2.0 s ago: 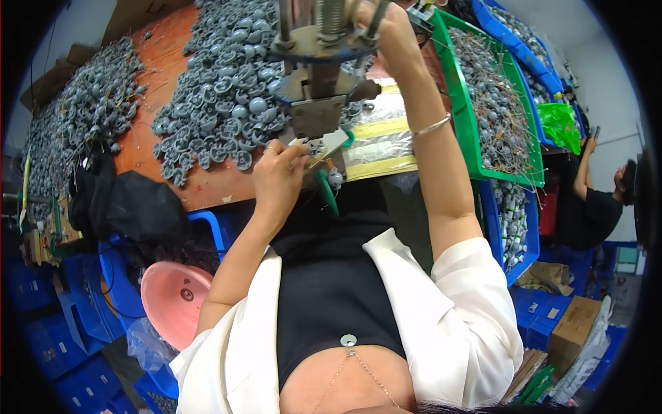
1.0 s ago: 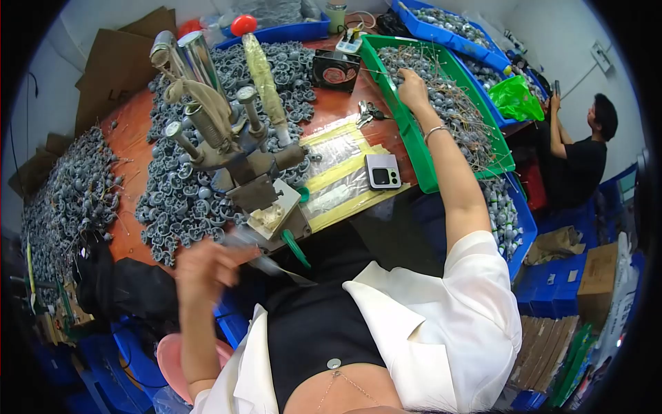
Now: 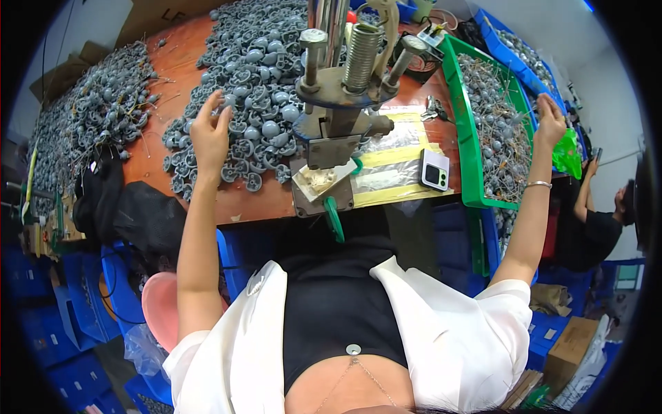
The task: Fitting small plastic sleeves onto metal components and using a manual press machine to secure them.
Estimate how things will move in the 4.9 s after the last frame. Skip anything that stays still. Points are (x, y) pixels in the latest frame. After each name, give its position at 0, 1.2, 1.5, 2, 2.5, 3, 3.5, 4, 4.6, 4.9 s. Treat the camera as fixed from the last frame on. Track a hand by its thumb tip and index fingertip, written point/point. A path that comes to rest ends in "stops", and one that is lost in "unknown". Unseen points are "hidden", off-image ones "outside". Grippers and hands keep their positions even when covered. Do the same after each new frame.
press lever with red ball knob: (351, 41) (351, 41) hidden hidden hidden hidden hidden hidden hidden (389, 210)
metal wire with gray plastic end: hidden hidden (456, 129) (331, 205) (324, 201) (344, 214) (324, 202) (322, 185) (322, 192) (338, 214)
gray plastic half shell: (227, 101) (321, 177) (321, 177) (321, 177) (321, 177) (322, 177) (322, 177) (323, 177) (312, 177) (315, 176)
gray plastic half shell: hidden hidden (269, 47) (287, 156) (306, 179) (334, 194) (320, 198) (320, 177) (311, 174) (315, 173)
left hand: (236, 112)/(232, 98) (277, 101)/(277, 88) (276, 64)/(278, 56) (279, 162)/(281, 147) (297, 185)/(300, 174) (315, 206)/(322, 192) (320, 204)/(319, 192) (315, 186)/(313, 173) (308, 185)/(308, 174) (308, 187)/(307, 177)
right hand: (548, 98)/(550, 94) (562, 108)/(557, 99) (530, 124)/(526, 130) (348, 210)/(355, 214) (331, 203)/(342, 207) (347, 183)/(341, 186) (328, 191)/(330, 186) (328, 188)/(334, 187) (387, 54)/(380, 29) (363, 235)/(384, 224)

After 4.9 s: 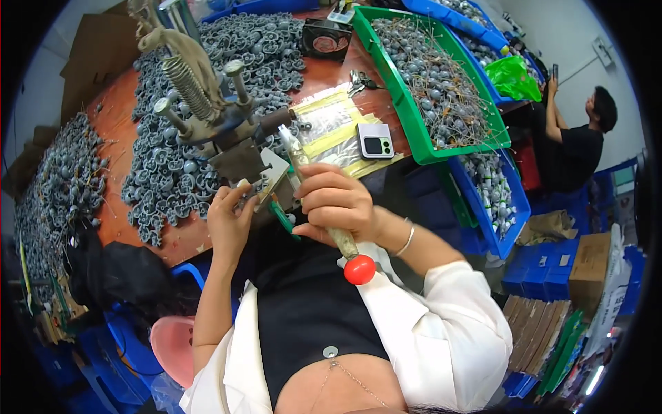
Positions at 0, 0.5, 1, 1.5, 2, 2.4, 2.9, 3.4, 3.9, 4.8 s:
press lever with red ball knob: (323, 199) (246, 47) hidden hidden hidden hidden hidden hidden hidden hidden
metal wire with gray plastic end: hidden hidden hidden hidden (365, 98) (362, 191) (316, 193) (305, 198) (317, 244) (269, 209)
gray plastic half shell: (257, 188) (260, 234) hidden hidden hidden hidden hidden hidden hidden hidden
gray plastic half shell: (255, 185) (256, 228) hidden hidden hidden hidden hidden hidden hidden hidden
gray plastic half shell: hidden hidden hidden hidden (161, 123) (196, 187) (244, 193) (255, 187) stops
gray plastic half shell: hidden hidden hidden hidden hidden hidden hidden hidden (194, 109) (244, 206)
left hand: (252, 201)/(248, 191) (220, 232)/(238, 239) (170, 111)/(166, 98) (182, 127)/(175, 121) (177, 128)/(164, 112) (210, 189)/(201, 168) (252, 198)/(244, 189) (269, 193)/(265, 186) (200, 118)/(199, 109) (250, 214)/(241, 199)
right hand: (297, 233)/(313, 216) (426, 74)/(436, 74) (503, 17)/(496, 21) (494, 35)/(483, 31) (509, 80)/(498, 99) (425, 122)/(420, 111) (380, 159)/(375, 156) (366, 165)/(359, 161) (323, 207)/(327, 215) (278, 208)/(292, 216)

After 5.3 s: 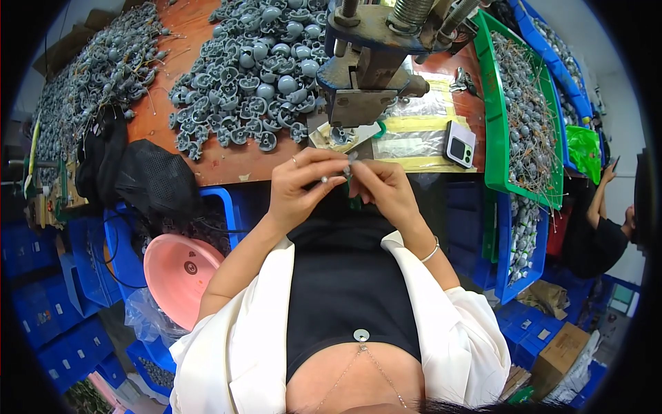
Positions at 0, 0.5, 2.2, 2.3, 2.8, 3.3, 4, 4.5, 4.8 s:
press lever with red ball knob: hidden hidden (424, 182) (433, 187) (395, 21) stops
metal wire with gray plastic end: (349, 176) (347, 147) (346, 153) (343, 155) (373, 187) hidden hidden hidden hidden
metal wire with gray plastic end: hidden hidden hidden hidden hidden hidden (545, 83) (567, 98) (574, 100)
gray plastic half shell: (340, 135) (340, 135) (342, 139) (336, 141) (341, 203) hidden hidden hidden hidden
gray plastic half shell: (349, 166) (359, 148) (342, 135) (335, 137) (333, 194) hidden hidden hidden hidden
gray plastic half shell: hidden hidden hidden hidden hidden hidden (264, 38) (281, 86) (320, 130)
left hand: (341, 181)/(347, 164) (265, 141)/(269, 125) (337, 146)/(334, 133) (332, 150)/(326, 137) (296, 184)/(313, 196) (236, 34)/(239, 18) (266, 52)/(269, 37) (282, 94)/(286, 81) (322, 139)/(315, 119)
right hand: (353, 170)/(354, 182) (365, 144)/(370, 143) (394, 213)/(415, 200) (401, 213)/(429, 188) (424, 123)/(424, 115) (522, 89)/(522, 88) (575, 83)/(572, 81) (584, 92)/(584, 94) (582, 97)/(579, 97)

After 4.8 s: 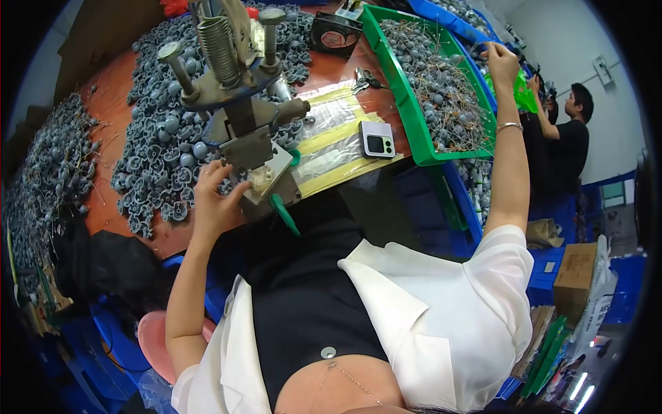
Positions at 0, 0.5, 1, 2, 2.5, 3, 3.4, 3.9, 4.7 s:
metal wire with gray plastic end: (478, 50) (469, 51) (405, 120) (270, 198) (277, 212) (289, 221) (291, 221) (275, 201) (267, 186)
gray plastic half shell: (238, 178) (250, 176) (258, 175) stops
gray plastic half shell: hidden hidden (181, 123) (233, 180) (264, 191) (267, 196) (283, 196) (270, 198) (261, 174)
left hand: (247, 185)/(236, 169) (264, 183)/(248, 165) (193, 132)/(186, 115) (227, 189)/(227, 177) (255, 199)/(258, 184) (255, 200)/(256, 187) (257, 208)/(261, 197) (271, 208)/(264, 192) (258, 190)/(257, 178)
right hand: (485, 42)/(482, 44) (485, 47)/(484, 48) (480, 95)/(460, 71) (280, 200)/(290, 206) (283, 207)/(286, 213) (285, 205)/(285, 217) (291, 184)/(285, 185) (275, 194)/(274, 187) (289, 158)/(292, 155)

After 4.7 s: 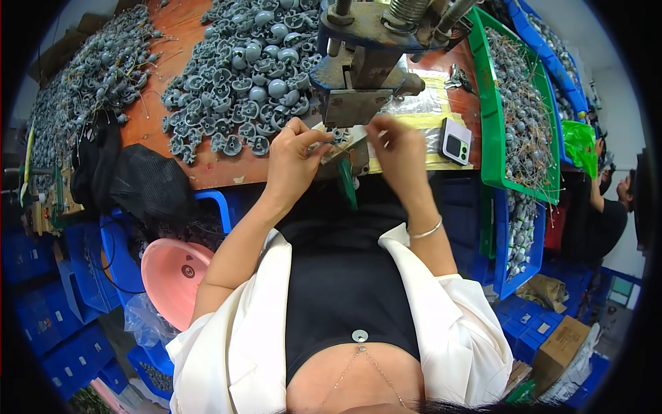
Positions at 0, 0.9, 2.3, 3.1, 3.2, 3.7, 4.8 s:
press lever with red ball knob: hidden (453, 99) outside hidden hidden hidden hidden
metal wire with gray plastic end: (339, 148) (327, 142) hidden hidden hidden hidden hidden
metal wire with gray plastic end: hidden hidden hidden (399, 174) (399, 171) (373, 207) (341, 166)
gray plastic half shell: hidden hidden (275, 32) (334, 137) stops
left hand: (329, 148)/(332, 136) (302, 150)/(301, 140) (272, 53)/(273, 39) (350, 144)/(336, 133) (348, 144)/(336, 131) (310, 50)/(312, 41) (332, 166)/(337, 149)
right hand: (372, 127)/(376, 126) (472, 118)/(489, 100) (593, 114)/(591, 97) (455, 169)/(443, 174) (455, 170)/(442, 178) (413, 174)/(405, 169) (350, 164)/(349, 172)

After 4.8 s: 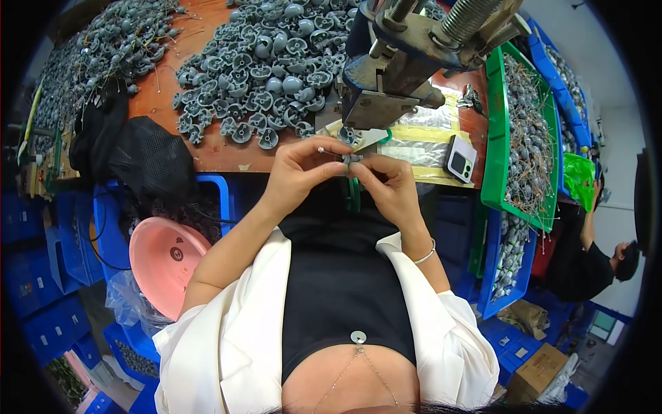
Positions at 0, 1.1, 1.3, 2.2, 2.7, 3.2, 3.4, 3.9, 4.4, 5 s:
press lever with red ball knob: hidden hidden hidden (452, 174) (418, 17) (418, 17) hidden hidden hidden hidden
metal wire with gray plastic end: (350, 166) (347, 148) (347, 145) (342, 140) (315, 166) hidden hidden hidden hidden hidden
metal wire with gray plastic end: hidden hidden hidden hidden hidden hidden hidden (462, 198) (436, 184) (404, 185)
gray plastic half shell: (350, 135) (347, 139) (350, 137) (339, 137) (267, 98) hidden hidden hidden hidden hidden
gray plastic half shell: (351, 159) (346, 136) (349, 134) (338, 133) (263, 92) hidden hidden hidden hidden hidden
gray plastic half shell: hidden hidden hidden hidden hidden hidden (298, 43) (339, 131) (344, 137) (348, 136)
left hand: (341, 164)/(348, 148) (339, 145)/(337, 135) (340, 144)/(341, 136) (320, 144)/(318, 136) (209, 82)/(229, 85) (300, 54)/(302, 40) (296, 54)/(302, 41) (342, 130)/(334, 112) (344, 138)/(341, 117) (316, 64)/(320, 50)
right hand: (358, 165)/(355, 173) (353, 150)/(361, 134) (366, 142)/(375, 131) (444, 150)/(467, 137) (518, 117)/(519, 120) (624, 143)/(621, 140) (631, 163)/(629, 154) (561, 187)/(556, 176) (531, 177)/(527, 162) (432, 179)/(428, 190)

